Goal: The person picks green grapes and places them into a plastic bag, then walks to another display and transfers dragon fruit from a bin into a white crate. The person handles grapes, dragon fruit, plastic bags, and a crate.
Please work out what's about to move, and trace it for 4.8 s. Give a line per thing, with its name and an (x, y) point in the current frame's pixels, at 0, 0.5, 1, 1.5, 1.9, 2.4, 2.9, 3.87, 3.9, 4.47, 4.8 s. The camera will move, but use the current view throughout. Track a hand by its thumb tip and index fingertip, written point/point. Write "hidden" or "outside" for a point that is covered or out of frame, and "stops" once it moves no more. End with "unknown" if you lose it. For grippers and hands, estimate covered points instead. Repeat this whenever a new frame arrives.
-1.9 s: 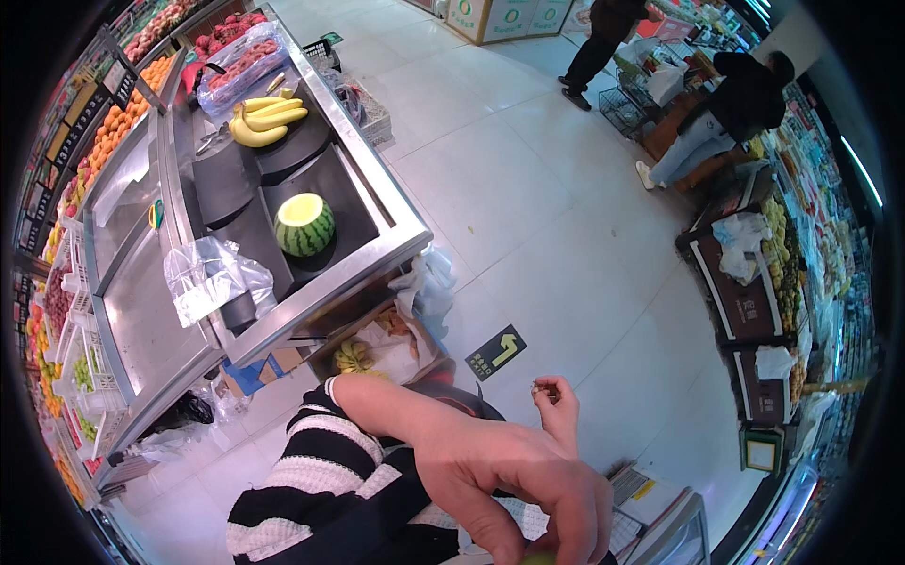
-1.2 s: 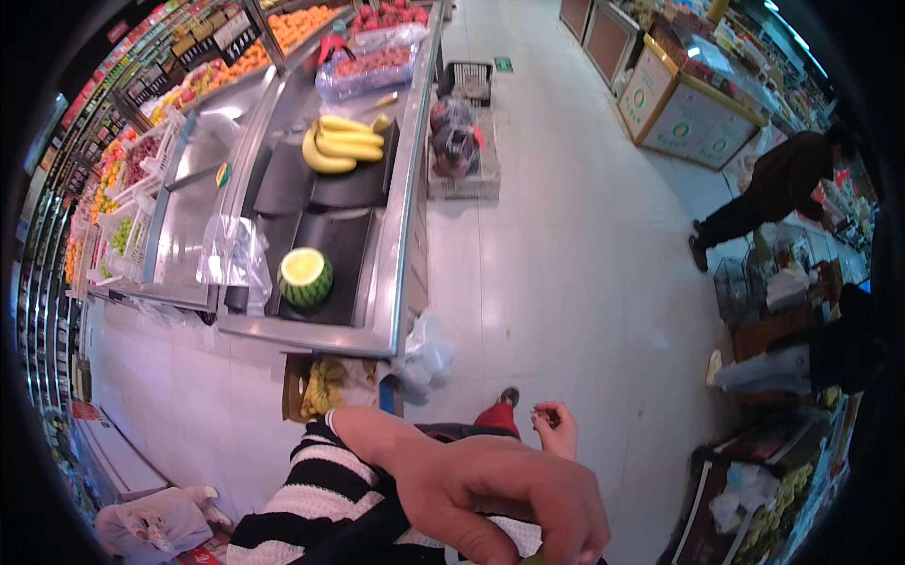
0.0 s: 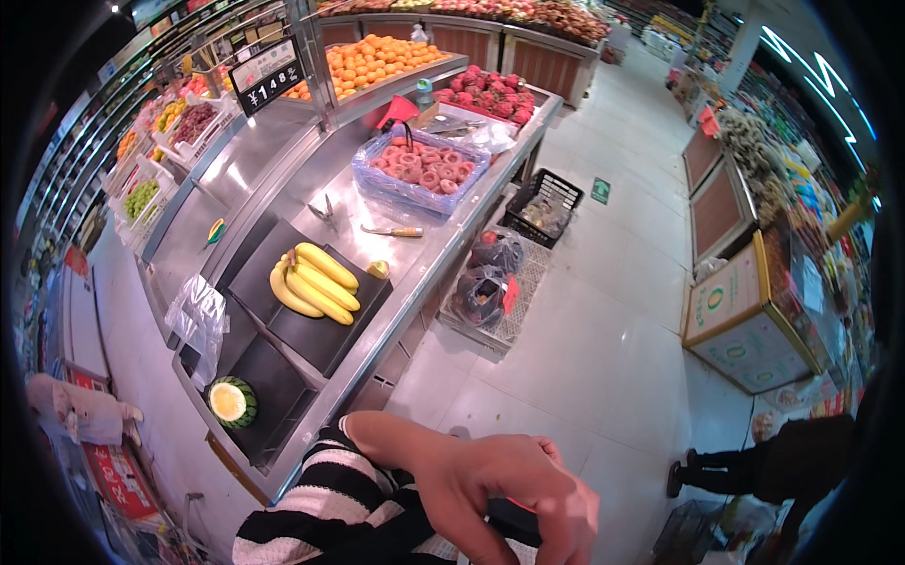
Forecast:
left hand: outside (579, 294)/(581, 296) (631, 280)/(625, 283) (687, 287)/(685, 292) (663, 238)/(659, 245) (642, 198)/(642, 208) (637, 175)/(637, 185) (641, 404)/(656, 415) (638, 414)/(654, 426) (530, 522)/(542, 529) (540, 529)/(544, 531)
right hand: (532, 445)/(534, 438) (573, 300)/(576, 293) (575, 182)/(570, 185) (658, 192)/(654, 197) (632, 261)/(632, 265) (635, 237)/(635, 248) (641, 240)/(639, 240) (560, 316)/(561, 313) (556, 317)/(558, 312) (433, 420)/(437, 415) (385, 459)/(387, 452)

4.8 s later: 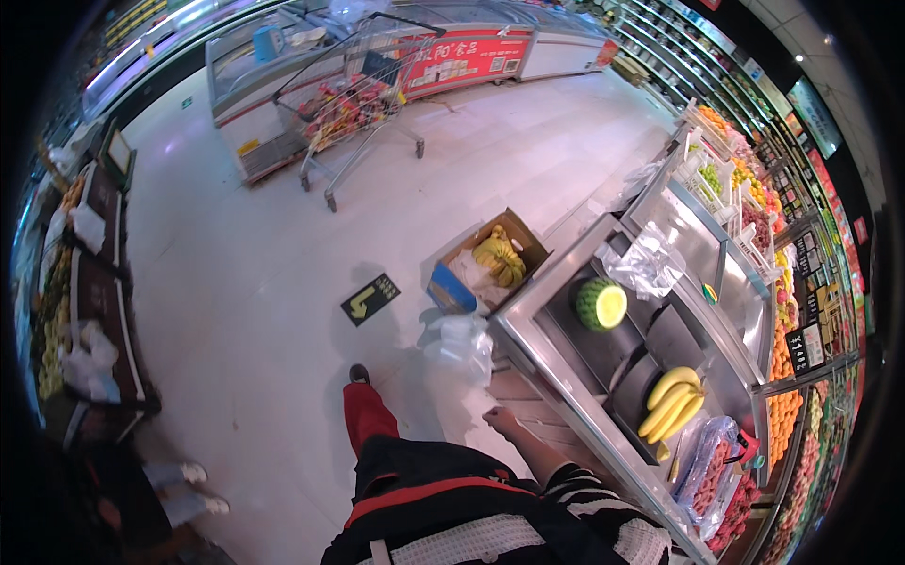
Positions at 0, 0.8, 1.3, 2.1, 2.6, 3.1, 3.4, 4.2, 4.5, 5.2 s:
left hand: (344, 523)/(342, 527) (322, 206)/(321, 204) (302, 239)/(299, 243) (399, 144)/(398, 148) (426, 100)/(424, 103) (452, 93)/(449, 94) (521, 74)/(518, 76) (553, 83)/(553, 83) (607, 78)/(606, 80) (607, 92)/(606, 91)
right hand: (481, 417)/(485, 419) (434, 274)/(436, 279) (446, 218)/(448, 224) (402, 228)/(397, 231) (518, 159)/(516, 162) (536, 115)/(537, 120) (571, 137)/(570, 141) (619, 114)/(618, 116) (620, 114)/(619, 116) (612, 106)/(610, 107)

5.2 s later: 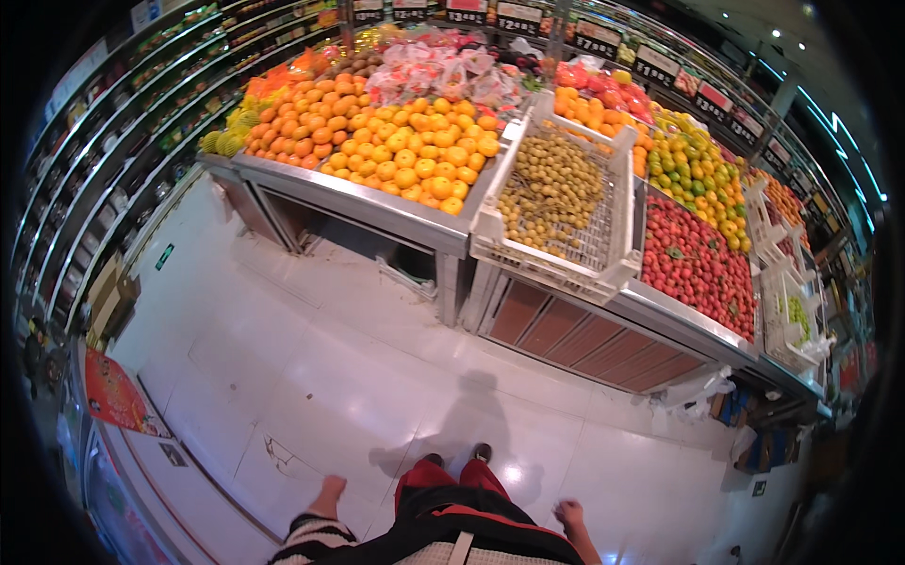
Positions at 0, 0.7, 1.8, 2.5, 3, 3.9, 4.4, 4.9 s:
left hand: (348, 486)/(345, 490) (582, 509)/(577, 503) (770, 506)/(765, 507) unknown
right hand: (560, 500)/(560, 502) outside (745, 553)/(742, 557) (828, 474)/(825, 481) unknown

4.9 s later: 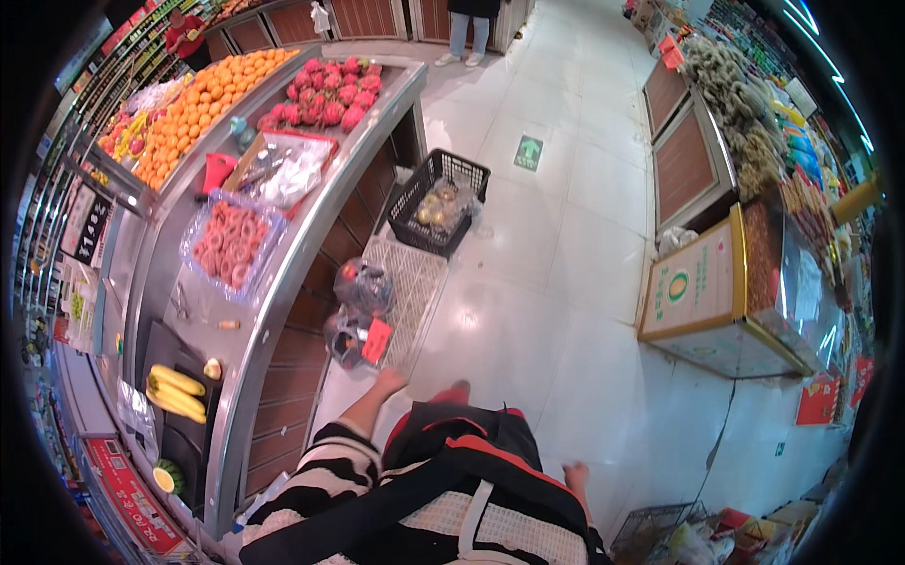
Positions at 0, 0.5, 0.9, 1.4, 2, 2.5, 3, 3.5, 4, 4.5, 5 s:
left hand: (408, 383)/(400, 382) (525, 270)/(508, 270) (453, 258)/(451, 266) (513, 82)/(509, 86) (429, 121)/(433, 122) (401, 70)/(403, 76) (408, 51)/(410, 56) (404, 36)/(406, 39) (395, 46)/(399, 51) (399, 40)/(403, 40) (330, 36)/(332, 40)
right hand: (562, 463)/(570, 470) (610, 335)/(617, 340) (598, 163)/(608, 164) (605, 163)/(610, 160) (490, 50)/(494, 48) (467, 37)/(471, 34) (435, 27)/(438, 25) (393, 14)/(395, 13) (405, 15)/(406, 13) (360, 25)/(361, 23) (335, 26)/(338, 27)

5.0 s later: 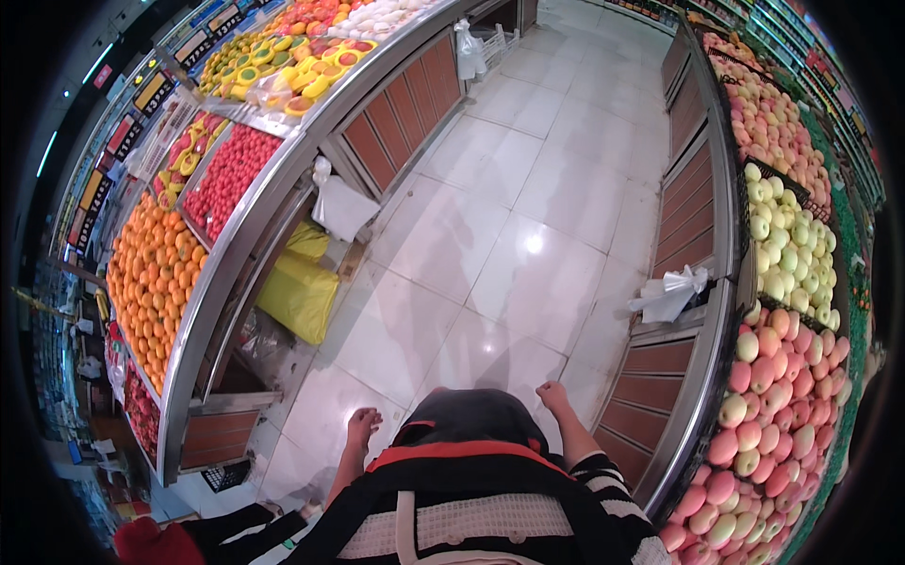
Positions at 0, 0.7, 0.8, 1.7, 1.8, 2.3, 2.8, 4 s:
white plastic crate: (492, 47) (492, 47) (492, 47) (492, 47) (492, 47) hidden hidden (516, 22)
left hand: (373, 412)/(375, 413) (447, 239)/(439, 244) (473, 185)/(468, 188) (480, 25)/(479, 21) (484, 10)/(483, 6) (471, 3)/(474, 0) (478, 4)/(478, 2) (519, 47)/(513, 51)
right hand: (535, 390)/(540, 392) (595, 259)/(592, 270) (601, 257)/(599, 265) (547, 67)/(546, 72) (543, 58)/(542, 61) (505, 50)/(505, 50) (490, 59)/(490, 58) (523, 13)/(522, 13)

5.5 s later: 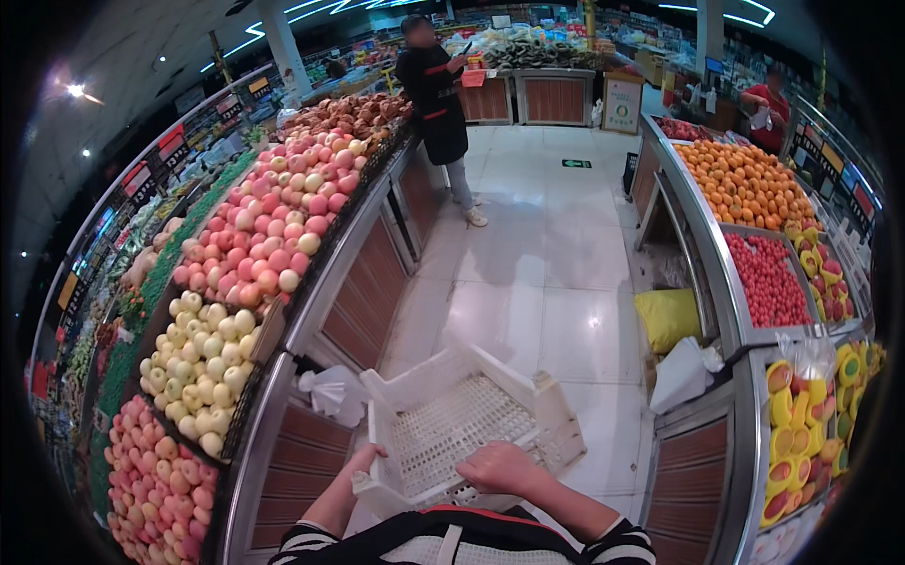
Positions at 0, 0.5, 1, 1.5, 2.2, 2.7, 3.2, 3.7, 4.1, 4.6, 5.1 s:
white plastic crate: (460, 428) (527, 255) (557, 164) (573, 123) (615, 97) (635, 104) (635, 118) stops
dragon fruit with green stem: hidden hidden hidden (671, 135) (671, 135) (671, 135) (671, 135) (662, 110) (636, 136) stops
pink dragon fruit: hidden hidden hidden hidden (676, 130) (676, 130) (676, 130) (676, 130) (676, 130) (680, 124) (634, 111)
left hand: (385, 457)/(390, 457) (462, 276)/(461, 268) (504, 176)/(503, 169) (531, 130)/(531, 127) (582, 92)/(585, 91) (611, 95)/(617, 97) (611, 99)/(615, 101) stops
right hand: (471, 477)/(477, 475) (539, 327)/(534, 323) (562, 212)/(555, 216) (576, 152)/(570, 150) (604, 113)/(603, 113) (611, 106)/(612, 106) (662, 111)/(667, 108) (656, 107)/(664, 105) (652, 111)/(654, 112) (676, 125)/(687, 128) (632, 112)/(635, 113)

